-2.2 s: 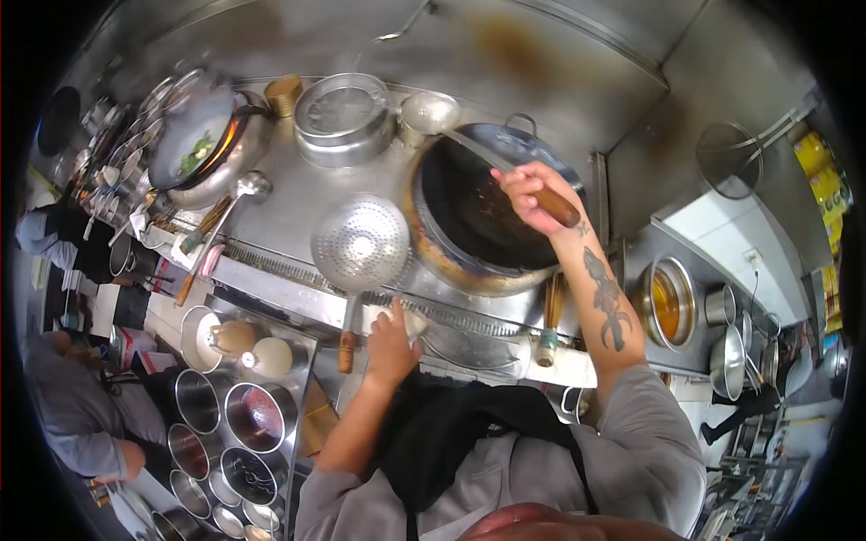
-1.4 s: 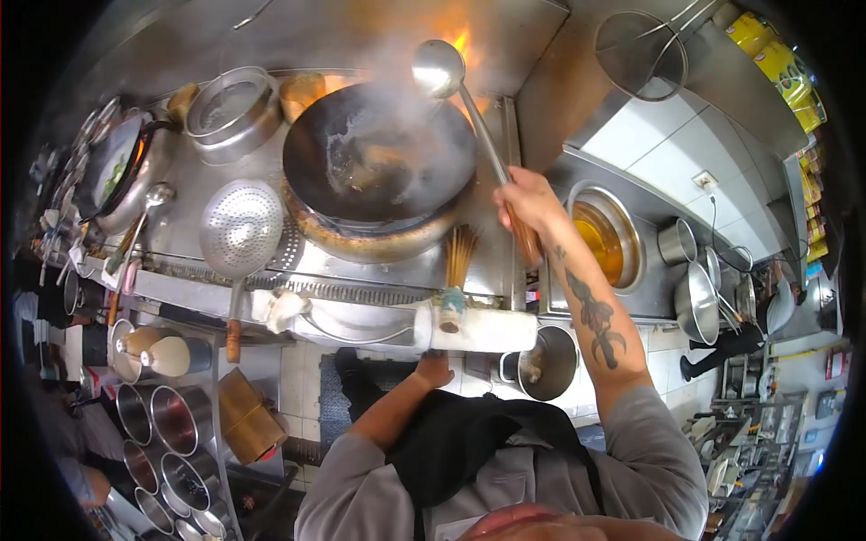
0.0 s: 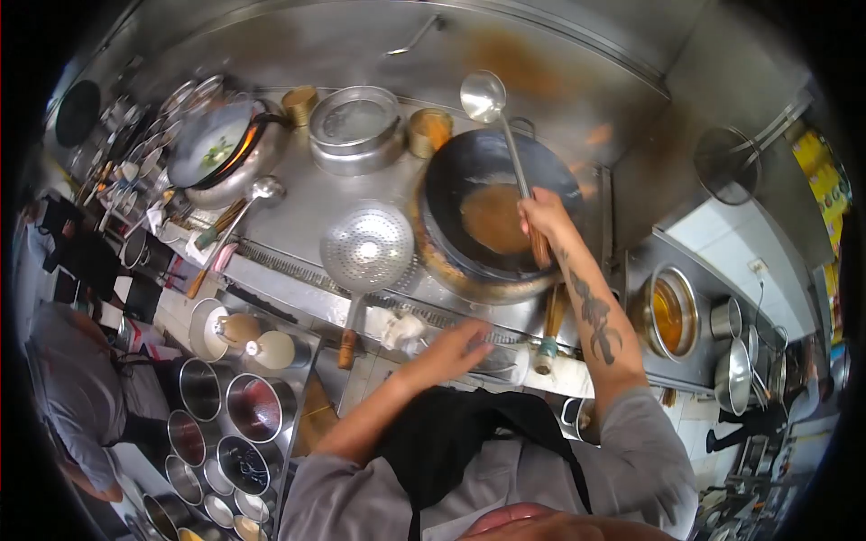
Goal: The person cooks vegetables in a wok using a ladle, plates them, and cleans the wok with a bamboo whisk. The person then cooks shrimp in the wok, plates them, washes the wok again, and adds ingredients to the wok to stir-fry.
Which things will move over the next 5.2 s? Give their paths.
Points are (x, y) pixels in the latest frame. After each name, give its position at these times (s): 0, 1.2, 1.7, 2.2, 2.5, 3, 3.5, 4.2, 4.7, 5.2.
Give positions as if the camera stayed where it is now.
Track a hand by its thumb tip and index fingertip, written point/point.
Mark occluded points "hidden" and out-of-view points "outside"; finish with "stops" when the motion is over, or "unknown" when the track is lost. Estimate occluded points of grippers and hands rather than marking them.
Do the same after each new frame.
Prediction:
steel ladle with wooden handle: (514, 156) (441, 133) (541, 209) (566, 266) (519, 283) (468, 233) (474, 245) (453, 234) (460, 220) (458, 220)
bamboo whisk: (551, 329) (551, 329) (551, 329) (551, 329) (551, 329) (562, 325) (602, 243) (521, 241) (518, 220) (522, 221)
left hand: (486, 348)/(486, 330) (366, 399)/(364, 399) (422, 365)/(409, 354) (469, 361)/(468, 354) (502, 309)/(518, 320) (412, 287)/(423, 258) (400, 253)/(407, 246) (400, 248)/(408, 235) (410, 217)/(409, 213) (414, 219)/(414, 215)
right hand: (519, 202)/(520, 206) (478, 145)/(451, 149) (561, 232)/(555, 234) (555, 294)/(553, 294) (541, 334)/(526, 329) (548, 342)/(555, 340) (602, 275)/(597, 263) (539, 250)/(542, 245) (542, 245)/(546, 236) (539, 245)/(543, 237)

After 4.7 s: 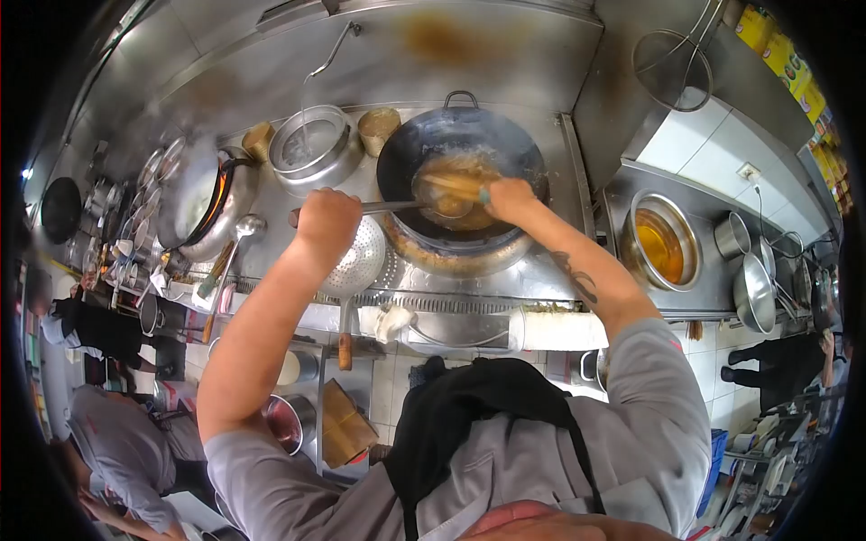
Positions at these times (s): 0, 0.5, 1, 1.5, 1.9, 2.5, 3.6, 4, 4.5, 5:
steel ladle with wooden handle: (390, 206) (384, 207) (389, 200) (385, 201) (403, 237) (512, 200) (565, 279) stops
bamboo whisk: (467, 189) (471, 189) (496, 183) (478, 205) (491, 181) (626, 155) (550, 181) (445, 203) (425, 159) (462, 187)
left hand: (345, 217)/(345, 213) (346, 217)/(347, 214) (347, 201)/(346, 200) (335, 209)/(336, 204) (355, 295)/(351, 296) (471, 300)/(467, 280) (483, 247)/(475, 248) (463, 292)/(457, 283) (401, 461)/(399, 462) (393, 438)/(398, 441)
right hand: (497, 206)/(500, 197) (494, 207)/(497, 199) (516, 199)/(515, 188) (503, 207)/(504, 200) (511, 188)/(512, 184) (634, 193)/(649, 173) (581, 221)/(584, 194) (473, 216)/(472, 206) (434, 182)/(442, 176) (476, 199)/(484, 194)

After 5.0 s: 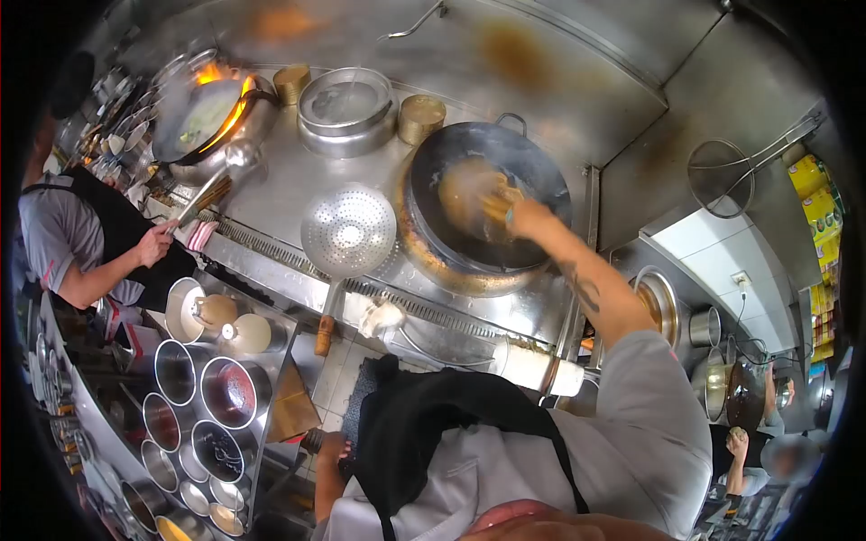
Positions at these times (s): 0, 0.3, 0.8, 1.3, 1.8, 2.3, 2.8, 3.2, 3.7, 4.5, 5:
bamboo whisk: (501, 210) (547, 204) (466, 168) (509, 213) (526, 206) (500, 177) (502, 199) (538, 220) (472, 226) (546, 229) (489, 243)
left hand: (345, 432)/(348, 436) (347, 418)/(352, 424) (350, 457)/(352, 460) (347, 433)/(344, 434) (349, 448)/(349, 449) (341, 433)/(340, 432) (346, 428)/(345, 423) (340, 440)/(337, 439) (345, 445)/(344, 444) (343, 424)/(343, 424) (344, 451)/(345, 452)
right hand: (512, 226)/(518, 224) (556, 230)/(561, 229) (481, 187)/(489, 193) (525, 232)/(531, 226) (533, 214)/(540, 209) (503, 203)/(508, 200) (514, 223)/(520, 220) (552, 235)/(559, 231) (491, 241)/(497, 237) (555, 240)/(563, 235) (508, 255)/(512, 252)

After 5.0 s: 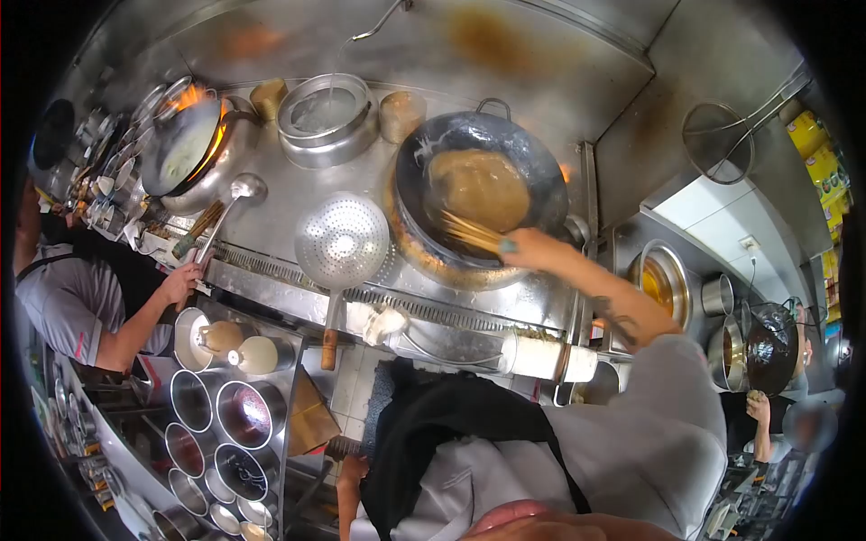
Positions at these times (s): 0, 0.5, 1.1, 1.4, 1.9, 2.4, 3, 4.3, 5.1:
bamboo whisk: (483, 237) (558, 217) (469, 226) (489, 192) (549, 202) (497, 212) (519, 196) (546, 216) (570, 240)
left hand: (364, 458)/(365, 459) (350, 426)/(346, 421) (367, 453)/(366, 452) (365, 429)/(364, 430) (361, 436)/(361, 432) (361, 450)/(358, 450) (361, 442)/(358, 441) (362, 446)/(360, 447) (393, 352)/(383, 322)
right hand: (504, 247)/(508, 243) (569, 239)/(574, 232) (488, 243)/(493, 238) (501, 213)/(505, 212) (560, 211)/(566, 206) (504, 223)/(506, 212) (531, 215)/(536, 214) (560, 231)/(567, 227) (578, 248)/(580, 249)

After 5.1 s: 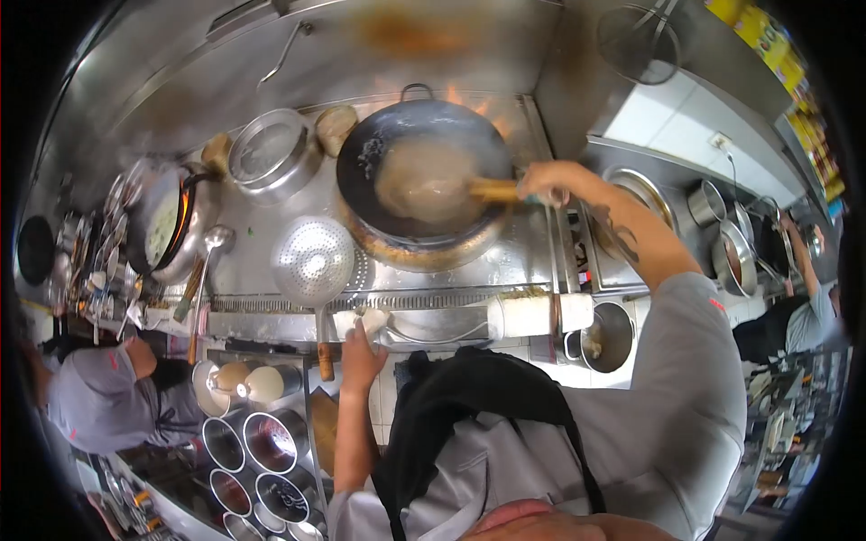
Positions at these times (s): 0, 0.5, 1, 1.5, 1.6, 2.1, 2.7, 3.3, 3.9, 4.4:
bamboo whisk: (511, 191) (547, 233) (536, 271) (569, 271) (574, 271) (537, 236) (449, 242) (490, 139) (483, 267) (576, 105)
black wok: (425, 172) (425, 172) (425, 172) (425, 180) (419, 182) (416, 199) (435, 186) (454, 170) (448, 175) (430, 184)
white cloth: (371, 322) (358, 310) (419, 250) (398, 249) (386, 258) (360, 271) (360, 242) (394, 204) (363, 221) (383, 271)
left hand: (379, 347)/(361, 322) (368, 317)/(363, 303) (406, 232)/(426, 237) (415, 242)/(416, 241) (406, 251)/(408, 248) (394, 275)/(390, 270) (417, 248)/(410, 245) (453, 217)/(428, 202) (420, 227)/(386, 209) (410, 259)/(408, 256)
right hand: (521, 196)/(526, 196) (550, 261)/(547, 260) (548, 279)/(537, 287) (580, 286)/(566, 292) (585, 283)/(571, 291) (556, 256)/(543, 264) (459, 266)/(451, 255) (488, 154)/(485, 154) (512, 292)/(507, 261) (583, 149)/(598, 127)

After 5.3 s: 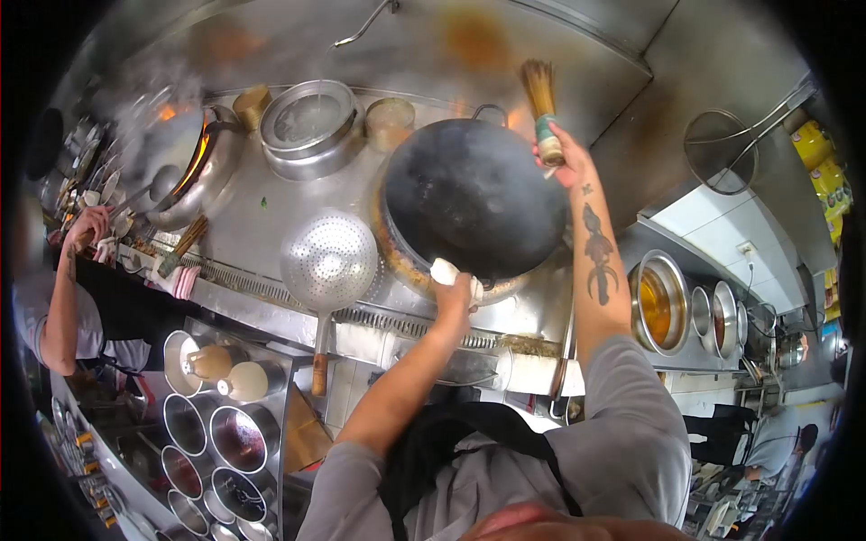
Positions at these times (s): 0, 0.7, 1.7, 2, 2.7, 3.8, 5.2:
bamboo whisk: (543, 115) (541, 154) (551, 152) (544, 196) (570, 152) (542, 140) (638, 215)
white cloth: (455, 279) (393, 345) (371, 342) (369, 342) (372, 342) stops
left hand: (466, 275)/(455, 271) (408, 339)/(405, 335) (376, 355)/(349, 330) (376, 355)/(349, 331) (378, 358)/(353, 330) (377, 363)/(352, 326) (378, 366)/(352, 326)
right hand: (550, 122)/(541, 127) (528, 181)/(534, 167) (530, 180)/(536, 179) (540, 208)/(546, 198) (552, 180)/(562, 177) (525, 173)/(539, 163) (626, 248)/(633, 241)

